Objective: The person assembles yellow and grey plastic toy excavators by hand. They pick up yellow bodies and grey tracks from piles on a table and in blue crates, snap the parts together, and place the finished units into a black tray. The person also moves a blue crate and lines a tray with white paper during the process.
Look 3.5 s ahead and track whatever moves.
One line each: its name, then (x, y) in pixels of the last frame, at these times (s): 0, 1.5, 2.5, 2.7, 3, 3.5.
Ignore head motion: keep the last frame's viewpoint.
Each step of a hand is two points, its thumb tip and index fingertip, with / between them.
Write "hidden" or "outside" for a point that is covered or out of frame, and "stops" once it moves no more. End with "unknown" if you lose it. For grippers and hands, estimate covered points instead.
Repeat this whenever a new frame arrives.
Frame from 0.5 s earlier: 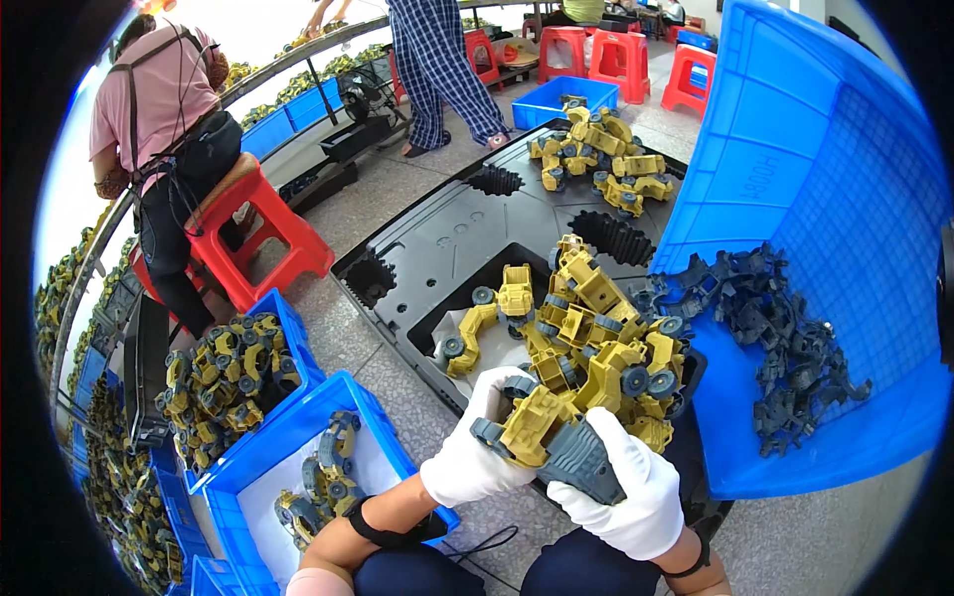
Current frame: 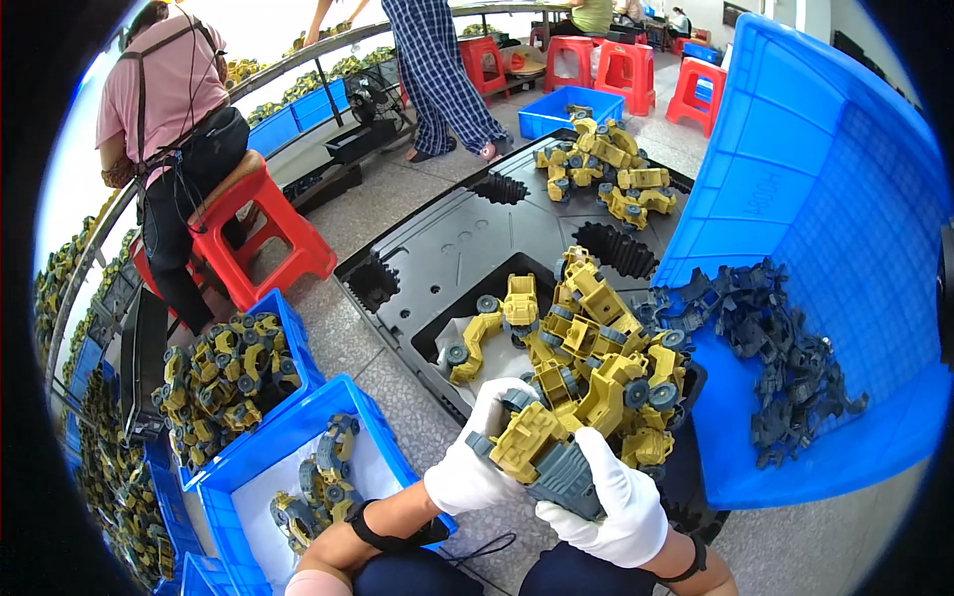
yellow and grey toy excavator: (540, 451) (339, 421) hidden hidden hidden hidden
grey plastic toy part: hidden hidden (750, 384) (743, 378) (692, 440) (622, 484)
left hand: (547, 466)/(530, 398) (355, 394)/(351, 381) (468, 412)/(472, 364) (496, 397)/(501, 359) (631, 478)/(633, 413) (618, 482)/(626, 459)
right hand: (540, 509)/(586, 429) (724, 346)/(730, 329) (757, 375)/(760, 373) (768, 382)/(768, 377) (743, 422)/(741, 394) (599, 521)/(625, 453)

